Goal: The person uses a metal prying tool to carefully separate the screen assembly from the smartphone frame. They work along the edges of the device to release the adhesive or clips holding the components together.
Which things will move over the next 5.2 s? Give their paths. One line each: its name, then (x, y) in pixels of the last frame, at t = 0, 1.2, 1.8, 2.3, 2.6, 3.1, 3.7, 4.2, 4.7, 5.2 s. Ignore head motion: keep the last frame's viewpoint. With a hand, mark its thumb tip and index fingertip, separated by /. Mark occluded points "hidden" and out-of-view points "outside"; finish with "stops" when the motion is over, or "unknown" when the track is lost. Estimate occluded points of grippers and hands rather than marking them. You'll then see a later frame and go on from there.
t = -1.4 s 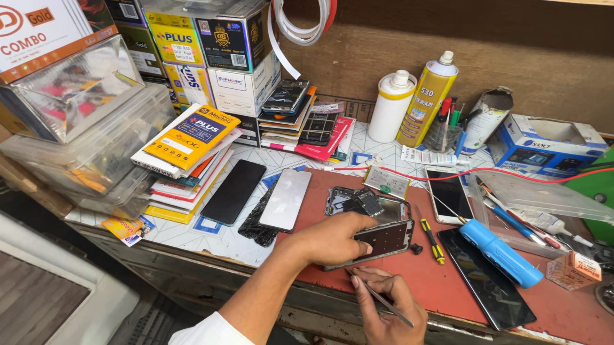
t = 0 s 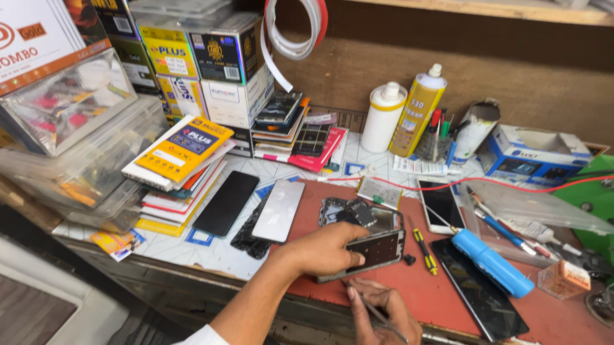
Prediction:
thin metal prying tool: (377, 312) (386, 310) (359, 319) (368, 314) (384, 311) (387, 309) (389, 309) (390, 308) (379, 313) (377, 313)
right hand: (356, 289)/(364, 299) (368, 283)/(376, 297) (338, 294)/(347, 309) (354, 288)/(361, 302) (368, 282)/(374, 296) (372, 283)/(381, 297) (373, 282)/(382, 298) (373, 281)/(381, 296) (362, 286)/(372, 300) (361, 288)/(367, 299)

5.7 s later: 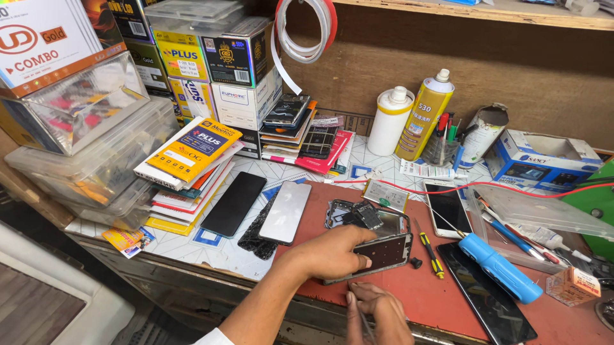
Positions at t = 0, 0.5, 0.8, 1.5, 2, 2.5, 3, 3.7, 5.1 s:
grey and black phone frame: (370, 258) (370, 257) (371, 257) (359, 239) (352, 240) stops
thin metal prying tool: (365, 319) (365, 319) (361, 319) (374, 325) (373, 322) (355, 317) (354, 317) (350, 320) (370, 323)
left hand: (367, 264)/(376, 251) (368, 264)/(375, 252) (367, 264)/(374, 251) (358, 254)/(361, 232) (360, 257)/(362, 234) (359, 254)/(363, 229) stops
right hand: (353, 291)/(361, 306) (350, 292)/(357, 308) (345, 293)/(354, 309) (353, 300)/(364, 314) (357, 299)/(369, 313) (334, 296)/(346, 307) (332, 294)/(344, 305) (332, 296)/(342, 304) (353, 296)/(365, 312)

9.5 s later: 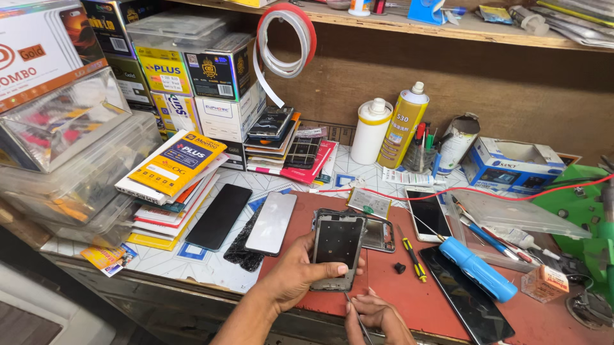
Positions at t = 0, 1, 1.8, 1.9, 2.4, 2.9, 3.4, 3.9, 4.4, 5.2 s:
thin metal prying tool: (362, 325) (361, 326) (363, 327) (363, 327) (358, 328) (360, 327) (358, 323) (352, 319) (363, 323) (379, 327)
left hand: (346, 270)/(351, 246) (344, 271)/(349, 245) (345, 270)/(350, 246) (345, 271)/(350, 246) (350, 265)/(356, 249) (351, 262)/(358, 259) (351, 263)/(358, 262) (344, 265)/(353, 270) (348, 265)/(356, 267) (352, 265)/(358, 260)
right hand: (351, 301)/(362, 320) (351, 301)/(356, 320) (352, 303)/(359, 322) (353, 301)/(360, 323) (351, 303)/(359, 320) (352, 298)/(356, 314) (351, 297)/(358, 316) (340, 296)/(355, 307) (344, 298)/(357, 306) (360, 299)/(371, 305)

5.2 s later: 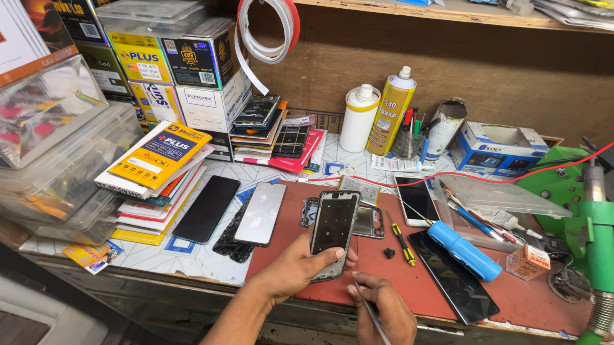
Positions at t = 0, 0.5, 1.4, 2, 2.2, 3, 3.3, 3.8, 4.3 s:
thin metal prying tool: (370, 311) (369, 310) (358, 309) (358, 307) (358, 307) (360, 309) (361, 307) (362, 317) (363, 316)

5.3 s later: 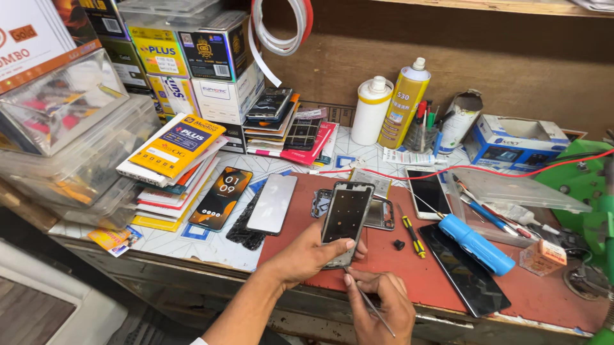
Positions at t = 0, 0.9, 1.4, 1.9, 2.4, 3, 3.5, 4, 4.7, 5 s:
grey and black phone frame: (345, 223) (345, 224) (344, 224) (346, 224) (336, 223) (334, 224) (339, 236) stops
thin metal prying tool: (369, 302) (372, 302) (373, 303) (371, 303) (389, 293) (351, 305) (385, 302) stops
left hand: (352, 244)/(357, 235) (354, 244)/(359, 240) (354, 243)/(361, 240) (354, 242)/(360, 236) (339, 232)/(342, 215) (339, 236)/(339, 219) (328, 232)/(332, 220) (325, 236)/(329, 232) stops
right hand: (349, 278)/(363, 288) (352, 276)/(363, 290) (352, 277)/(363, 291) (353, 272)/(363, 285) (373, 262)/(381, 273) (345, 275)/(353, 289) (368, 273)/(378, 282) (369, 277)/(380, 290) stops

